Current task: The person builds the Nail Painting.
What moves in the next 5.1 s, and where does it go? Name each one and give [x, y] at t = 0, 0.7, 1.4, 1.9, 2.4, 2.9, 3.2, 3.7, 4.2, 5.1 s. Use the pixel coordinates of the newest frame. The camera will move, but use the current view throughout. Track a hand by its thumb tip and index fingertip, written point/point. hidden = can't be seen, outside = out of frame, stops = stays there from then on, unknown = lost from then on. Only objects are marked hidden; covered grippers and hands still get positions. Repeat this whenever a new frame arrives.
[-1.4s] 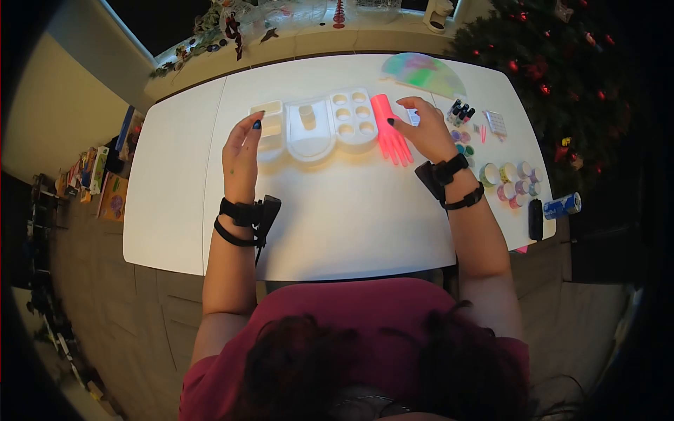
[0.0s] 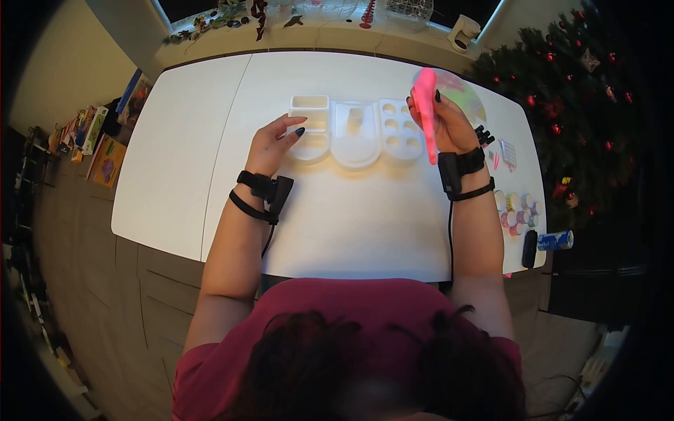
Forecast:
pink practice hand: [425, 107] [367, 114] [370, 115] [373, 122] [372, 126] [369, 125] [371, 128] [382, 136] stops
purple nail polish bottle: [479, 131] [479, 131] [479, 131] [479, 131] [479, 131] [479, 131] [479, 131] [479, 131] [477, 132] [343, 84]
left hand: [297, 133]/[304, 118] [310, 99]/[313, 87] [364, 102]/[362, 100] [366, 108]/[363, 106] [364, 110]/[363, 107] [357, 108]/[355, 105] [359, 110]/[357, 106] [362, 116]/[358, 105] [263, 106]/[280, 101] [342, 95]/[342, 82]
right hand: [435, 95]/[415, 84] [372, 91]/[369, 79] [377, 95]/[377, 85] [379, 108]/[375, 101] [375, 108]/[375, 103] [370, 112]/[378, 104] [375, 116]/[380, 113] [423, 101]/[423, 97] [481, 125]/[480, 126] [363, 91]/[364, 80]

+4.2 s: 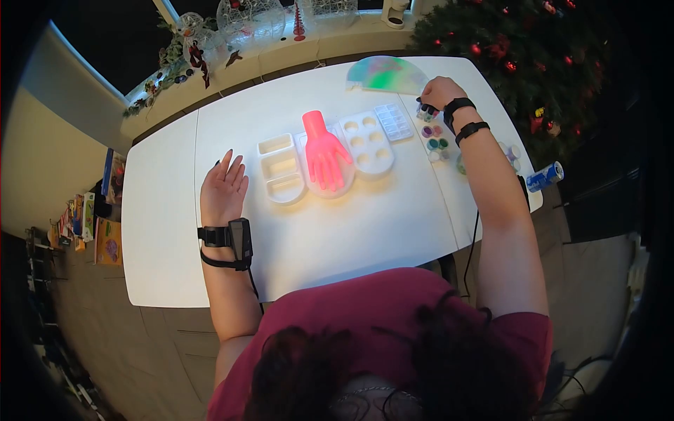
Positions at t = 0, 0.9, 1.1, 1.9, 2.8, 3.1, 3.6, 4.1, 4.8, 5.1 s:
purple nail polish bottle: [423, 105] [267, 123] [259, 126] [263, 145] [265, 145] stops
pink nail polish bottle: [431, 105] [431, 105] [431, 105] [427, 104] [423, 76] [293, 126] [274, 142] stops
coral nail polish bottle: [437, 109] [437, 109] [437, 109] [437, 109] [437, 109] [437, 109] [437, 109] [437, 109] [435, 105] [383, 77]
left hand: [218, 161]/[232, 149] [274, 129]/[272, 117] [262, 130]/[264, 120] [268, 147]/[262, 134] [256, 148]/[256, 136] [259, 142]/[263, 134] [261, 146]/[261, 135] [262, 147]/[258, 131] stops
right hand: [425, 97]/[425, 98] [283, 125]/[282, 113] [307, 132]/[305, 114] [434, 92]/[430, 83] [434, 67]/[428, 63] [307, 108]/[298, 106] [275, 130]/[271, 130] [298, 119]/[291, 104] [441, 105]/[437, 97] [390, 77]/[389, 68]

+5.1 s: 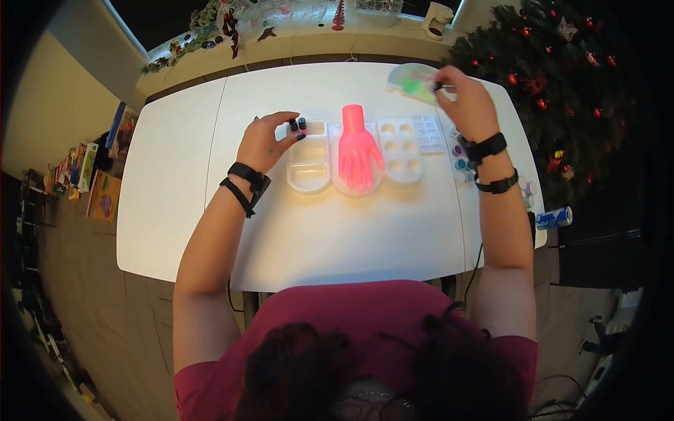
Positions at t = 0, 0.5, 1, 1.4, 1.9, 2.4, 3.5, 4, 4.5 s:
coral nail polish bottle: [435, 87] [313, 125] [319, 124] stops
pale nail polish bottle: [458, 130] [458, 130] [458, 130] [458, 130] [365, 135] [309, 141] stops
teal nail polish bottle: [464, 133] [464, 133] [464, 133] [464, 133] [464, 133] hidden [344, 140] [304, 142] [315, 142]
left hand: [296, 132]/[295, 114] [300, 137]/[296, 112] [299, 136]/[298, 112] [304, 134]/[300, 110] [337, 148]/[342, 119] [308, 146]/[306, 131] [306, 151]/[301, 133] [306, 150]/[298, 135] [319, 147]/[306, 125]
right hand: [439, 89]/[439, 80] [321, 121]/[313, 117] [396, 96]/[393, 80] [462, 125]/[463, 118] [384, 134]/[380, 118] [455, 112]/[459, 93] [351, 139]/[349, 130] [312, 140]/[310, 134] [373, 146]/[377, 125]

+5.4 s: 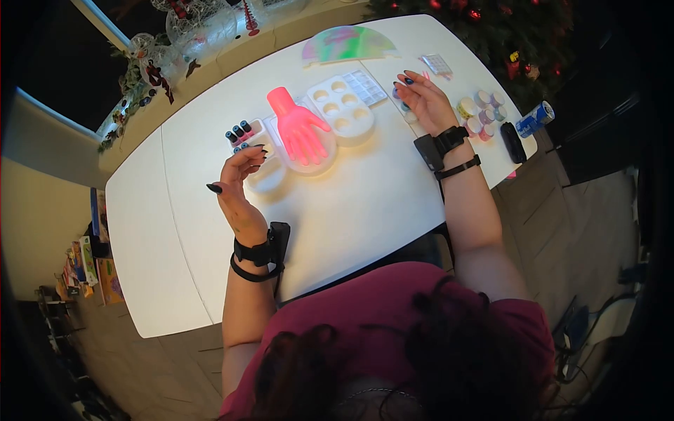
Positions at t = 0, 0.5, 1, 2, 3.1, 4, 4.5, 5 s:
purple glitter jar: [397, 93] [395, 89] [320, 89] [317, 99] stops
pink glitter jar: hidden hidden hidden [407, 88] [332, 93] stops
blue glitter jar: [406, 105] [406, 105] [406, 105] [406, 105] [406, 105] [345, 96] [329, 112] [330, 115]
green glitter jar: [417, 102] [417, 102] [417, 102] [417, 102] [417, 102] [417, 102] [417, 102] [391, 101]
left hand: [210, 180]/[257, 149] [224, 176]/[268, 153] [262, 150]/[267, 142] [279, 166]/[279, 155] [277, 168]/[278, 154] [281, 168]/[281, 155] stops
right hand: [412, 78]/[405, 70] [395, 90]/[402, 84] [328, 90]/[321, 83] [408, 89]/[407, 84] [390, 82]/[379, 69] [350, 96]/[344, 85] [331, 110]/[327, 105] [403, 92]/[407, 83]

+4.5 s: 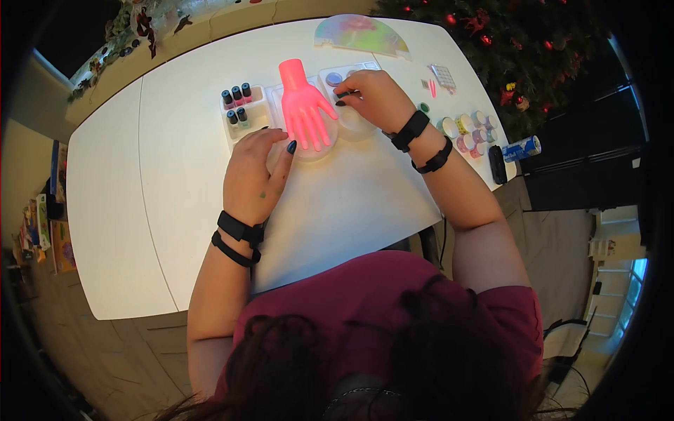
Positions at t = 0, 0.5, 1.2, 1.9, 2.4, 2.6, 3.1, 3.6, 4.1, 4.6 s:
green glitter jar: [423, 107] [400, 101] [363, 93] stops
white glitter jar: [414, 126] [414, 126] [414, 127] [415, 128] [360, 119] [348, 122] stops
silver glitter jar: [425, 120] [425, 120] [425, 120] [425, 120] [425, 120] [425, 120] [408, 119] [388, 117] [376, 121] [370, 117]
right hand: [345, 95]/[341, 89] [414, 95]/[419, 87] [370, 98]/[364, 86] [418, 133]/[415, 121] [367, 126]/[365, 112] [354, 125]/[353, 113] [424, 110]/[421, 96] [397, 123]/[396, 109] [383, 125]/[379, 115] [378, 121]/[372, 110]

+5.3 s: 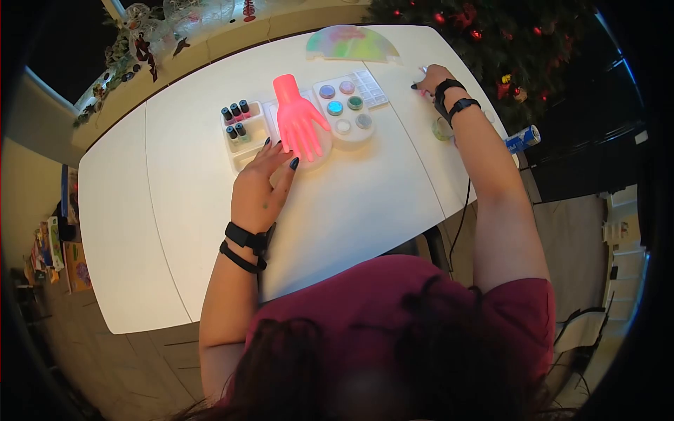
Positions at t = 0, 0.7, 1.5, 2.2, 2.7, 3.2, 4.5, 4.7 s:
pair of thin pink nail tools: [420, 85] [417, 81] [313, 115] [422, 151] [429, 153] [343, 110] hidden hidden
tiny gray nail decoration packet: [414, 88] [413, 89] [292, 125] [260, 100] [256, 100] hidden hidden hidden
left hand: [293, 162]/[289, 148] [246, 135]/[248, 127] [281, 131]/[276, 118] [253, 90]/[256, 94] [248, 92]/[254, 98] [238, 84]/[247, 71] [215, 177]/[217, 162] [225, 176]/[228, 161]
right hand: [417, 87]/[424, 78] [416, 87]/[416, 86] [306, 122]/[295, 118] [416, 150]/[402, 138] [421, 155]/[409, 143] [356, 116]/[342, 109] [411, 52]/[423, 49] [429, 79]/[441, 73]

